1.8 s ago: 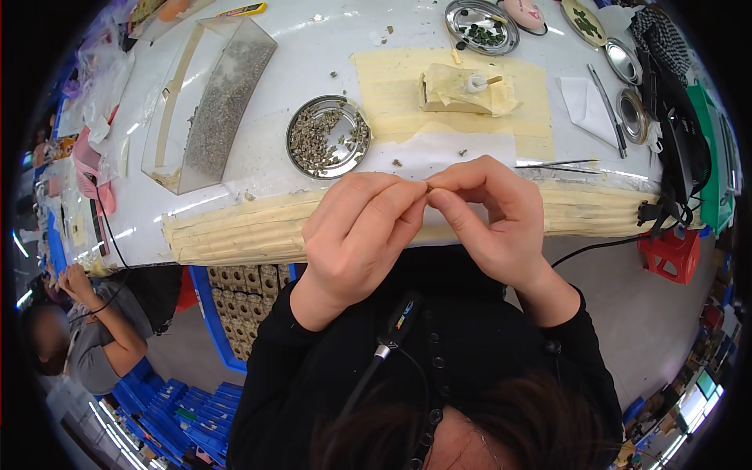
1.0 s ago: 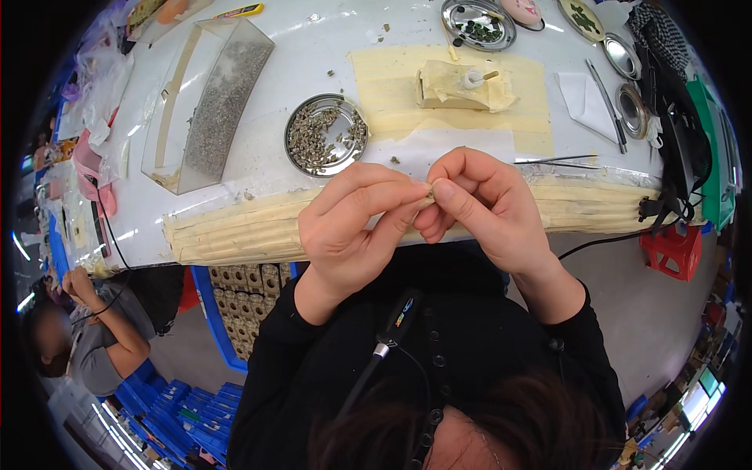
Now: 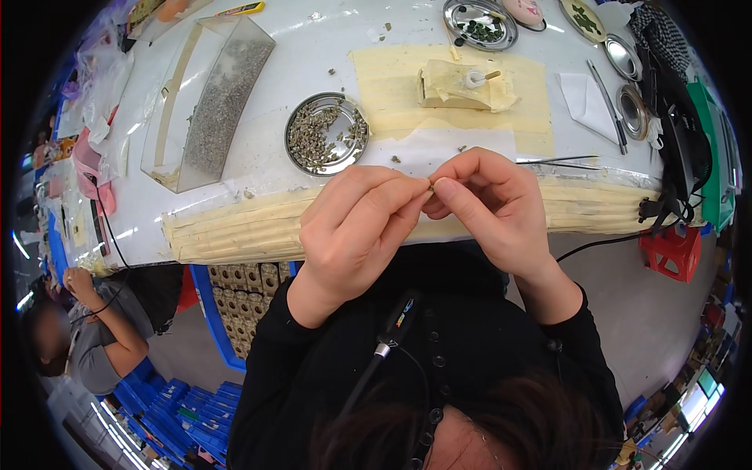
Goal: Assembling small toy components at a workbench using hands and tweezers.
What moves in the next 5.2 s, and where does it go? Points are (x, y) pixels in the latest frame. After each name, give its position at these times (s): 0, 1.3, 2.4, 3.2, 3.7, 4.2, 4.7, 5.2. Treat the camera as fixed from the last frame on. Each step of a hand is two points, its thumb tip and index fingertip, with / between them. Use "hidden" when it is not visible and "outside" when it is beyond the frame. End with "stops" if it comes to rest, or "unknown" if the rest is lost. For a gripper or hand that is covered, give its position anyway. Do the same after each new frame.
tiny metal toy component: (431, 187) (438, 202) (431, 187) (437, 204) (432, 202) (432, 198) (433, 191) (431, 188)
left hand: (414, 193)/(413, 181) (418, 203)/(425, 192) (407, 196)/(413, 184) (421, 205)/(421, 190) (407, 214)/(416, 194) (417, 204)/(414, 188) (417, 196)/(419, 181) (412, 191)/(418, 178)
right hand: (443, 186)/(436, 187) (446, 194)/(433, 199) (439, 196)/(439, 191) (448, 198)/(437, 202) (445, 200)/(435, 200) (448, 197)/(434, 195) (449, 190)/(437, 190) (444, 191)/(440, 186)

